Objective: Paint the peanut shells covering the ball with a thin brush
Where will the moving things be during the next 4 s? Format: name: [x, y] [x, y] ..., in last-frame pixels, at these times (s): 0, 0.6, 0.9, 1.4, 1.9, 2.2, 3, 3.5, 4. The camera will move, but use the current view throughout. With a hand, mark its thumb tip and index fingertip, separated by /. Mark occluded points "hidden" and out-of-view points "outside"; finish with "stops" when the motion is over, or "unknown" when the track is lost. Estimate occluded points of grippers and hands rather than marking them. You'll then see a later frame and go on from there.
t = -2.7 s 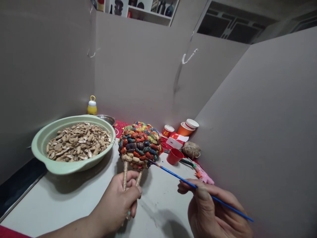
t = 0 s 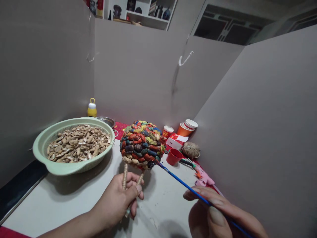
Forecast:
thin blue paintbrush: [203, 200] [194, 196] [200, 195] [199, 192] [201, 194] [195, 193] [194, 187] [191, 183] [194, 184]
left hand: [147, 184]/[142, 187] [145, 184]/[141, 181] [145, 185]/[143, 183] [147, 189]/[145, 185] [145, 185]/[144, 181] [144, 185]/[142, 181] [144, 184]/[142, 181] [144, 183]/[142, 178] [146, 183]/[144, 178]
right hand: [208, 204]/[211, 202] [194, 201]/[200, 202] [206, 203]/[213, 204] [193, 189]/[194, 188] [195, 193]/[198, 191] [192, 194]/[194, 190] [200, 191]/[196, 186] [197, 187]/[192, 183] [197, 187]/[193, 183]

